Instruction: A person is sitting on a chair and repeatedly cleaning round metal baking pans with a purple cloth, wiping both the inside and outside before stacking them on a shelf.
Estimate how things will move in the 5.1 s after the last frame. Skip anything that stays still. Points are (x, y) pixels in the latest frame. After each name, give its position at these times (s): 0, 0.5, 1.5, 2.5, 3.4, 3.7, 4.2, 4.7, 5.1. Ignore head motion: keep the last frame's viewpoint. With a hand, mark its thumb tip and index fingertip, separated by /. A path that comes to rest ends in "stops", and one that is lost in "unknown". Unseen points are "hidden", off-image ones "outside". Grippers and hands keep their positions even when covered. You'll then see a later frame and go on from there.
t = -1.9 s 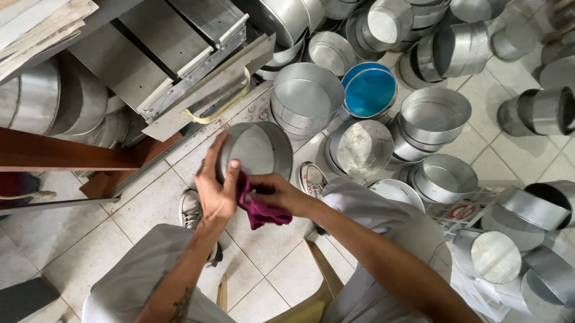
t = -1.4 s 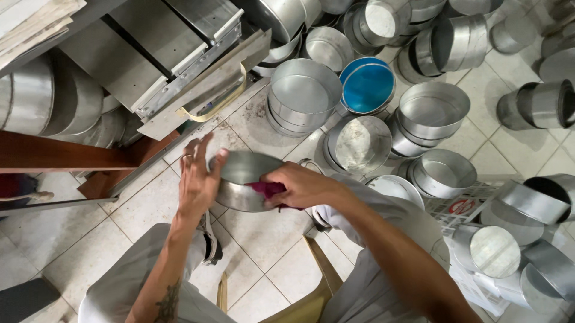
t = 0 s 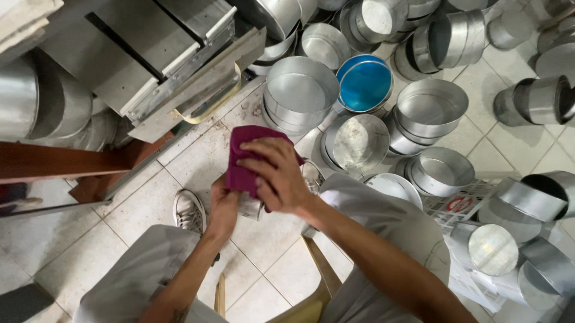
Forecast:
round metal baking pan: (252, 184) (257, 179) (234, 163) (272, 167) (259, 162) (246, 161) (254, 191) (268, 156) (275, 163)
purple cloth: (252, 159) (273, 144) (250, 162) (248, 157) (263, 213) (276, 165) (292, 157) (248, 189) (255, 167)
left hand: (240, 184)/(252, 184) (245, 207)/(251, 173) (214, 168)/(216, 162) (262, 194)/(267, 213) (260, 185)/(267, 189) (256, 175)/(250, 165) (204, 180)/(214, 193) (251, 160)/(231, 138) (241, 154)/(238, 144)
right hand: (259, 184)/(240, 167) (287, 144)/(271, 142) (260, 195)/(239, 170) (291, 131)/(272, 122) (250, 178)/(236, 171) (280, 161)/(268, 163) (283, 140)/(270, 149) (247, 214)/(260, 211) (261, 193)/(271, 206)

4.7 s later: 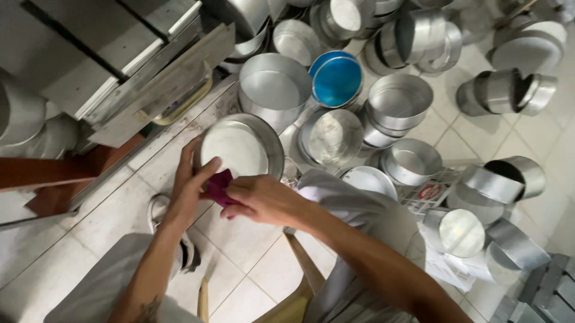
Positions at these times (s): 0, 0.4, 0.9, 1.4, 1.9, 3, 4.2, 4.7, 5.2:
round metal baking pan: (241, 155) (249, 162) (231, 168) (199, 152) (225, 192) (224, 170) (235, 189) (234, 172) (238, 190)
purple cloth: (221, 189) (227, 167) (235, 198) (226, 190) (254, 197) (224, 152) (239, 157) (260, 143) (237, 164)
left hand: (222, 159)/(202, 138) (212, 154)/(210, 143) (216, 174)/(200, 143) (168, 156)/(151, 130) (237, 178)/(232, 189) (218, 170)/(212, 159) (217, 184)/(237, 190) (214, 170)/(237, 162) (218, 185)/(240, 197)
right hand: (221, 215)/(235, 211) (235, 193)/(245, 206) (252, 207)/(251, 205) (237, 211)/(215, 192) (252, 204)/(254, 201) (239, 152)/(223, 126) (255, 143)/(226, 140) (261, 138)/(249, 132) (263, 162)/(232, 149)

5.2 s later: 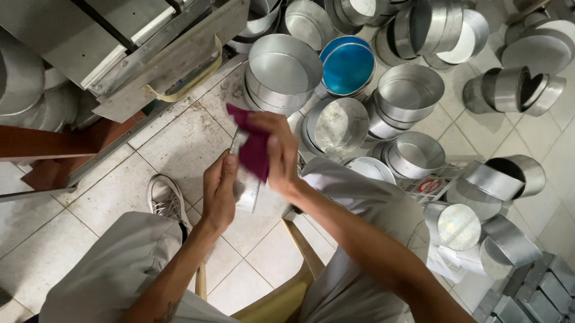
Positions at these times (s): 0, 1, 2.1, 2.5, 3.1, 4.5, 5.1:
round metal baking pan: (248, 173) (248, 164) (240, 149) (245, 162) (259, 149) (240, 175) (229, 146)
purple cloth: (252, 146) (253, 140) (243, 153) (255, 138) (285, 124) (253, 141) (257, 153)
left hand: (228, 167)/(250, 180) (239, 162)/(253, 162) (199, 156)/(212, 149) (223, 169)/(234, 174) (239, 174)/(242, 194) (228, 168)/(237, 184) (189, 132)/(188, 121)
right hand: (279, 145)/(247, 130) (264, 129)/(245, 116) (236, 202)/(215, 178) (267, 128)/(249, 111) (275, 127)/(259, 135) (254, 128)/(233, 130) (236, 166)/(260, 171)

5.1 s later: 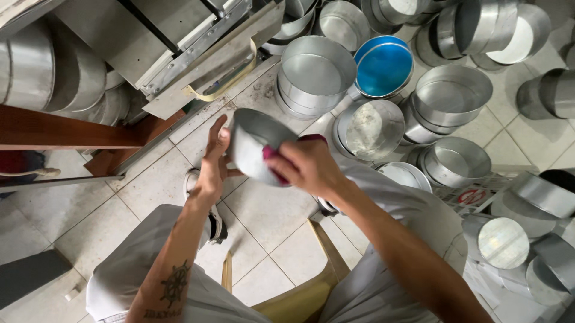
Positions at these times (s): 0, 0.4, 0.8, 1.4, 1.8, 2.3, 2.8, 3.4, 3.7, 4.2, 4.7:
round metal baking pan: (261, 147) (268, 162) (275, 160) (259, 152) (243, 140) (233, 141) (268, 176) (255, 182) (246, 173) (253, 179) (235, 169)
purple cloth: (287, 154) (286, 156) (267, 152) (256, 193) (253, 174) (270, 154) (266, 133) (259, 150) (267, 147) (265, 132) (270, 131)
left hand: (226, 133)/(225, 122) (244, 144)/(245, 124) (247, 142)/(251, 122) (246, 155)/(239, 131) (219, 142)/(211, 117) (202, 133)/(198, 113) (253, 157)/(249, 133) (260, 179)/(250, 143) (234, 175)/(230, 134) (226, 178)/(233, 142) (221, 169)/(221, 136)
right hand: (267, 166)/(289, 172) (290, 143)/(294, 165) (267, 190)/(248, 180) (255, 202)/(251, 206) (258, 190)/(253, 192) (280, 157)/(280, 162) (274, 137)/(264, 118) (275, 155)/(269, 147) (270, 146)/(271, 147) (276, 144)/(276, 130) (287, 142)/(284, 135)

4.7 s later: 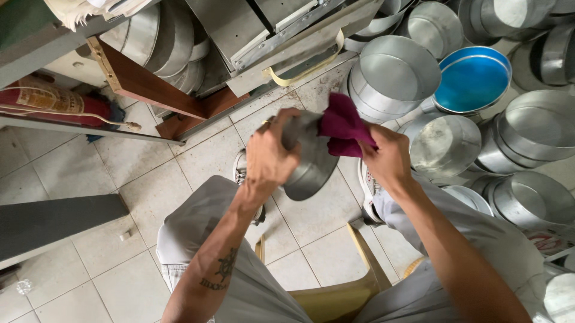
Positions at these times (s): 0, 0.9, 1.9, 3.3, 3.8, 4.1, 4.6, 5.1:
round metal baking pan: (307, 157) (319, 185) (320, 171) (329, 181) (308, 144) (299, 126) hidden hidden
purple cloth: (344, 127) (326, 147) (335, 138) (381, 202) (426, 174) (520, 113) hidden hidden
left hand: (295, 154)/(301, 122) (313, 174)/(320, 141) (304, 161)/(317, 126) (291, 220)/(292, 199) unknown
right hand: (359, 141)/(358, 133) (337, 151)/(340, 150) (344, 143)/(352, 142) (397, 173)/(364, 186) unknown

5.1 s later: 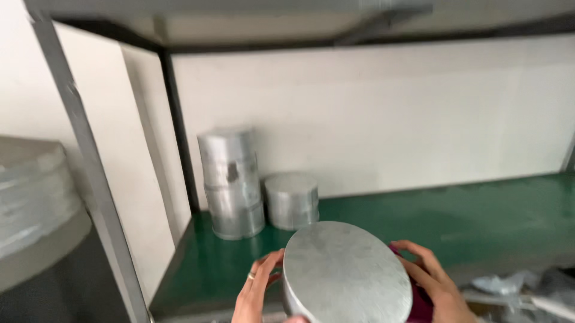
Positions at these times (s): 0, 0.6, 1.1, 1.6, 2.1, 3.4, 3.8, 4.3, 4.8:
round metal baking pan: (347, 278) (299, 179) (293, 179) stops
purple cloth: (418, 301) (338, 200) (331, 197) (323, 204) (331, 199) (323, 217) (324, 221) (324, 225) (326, 229)
left hand: (307, 310)/(287, 254) (288, 192)/(272, 177) (288, 204)/(269, 182) (288, 211)/(269, 184) (285, 213)/(291, 181) (287, 207)/(291, 186) (289, 199)/(292, 188) (291, 194)/(293, 183) (290, 198)/(291, 184)
right hand: (387, 313)/(386, 260) (327, 186)/(329, 175) (319, 183)/(322, 170) (315, 186)/(320, 176) (328, 180)/(326, 176) (304, 212)/(319, 200) (304, 212)/(320, 191) (298, 215)/(319, 202) (298, 223)/(320, 205)

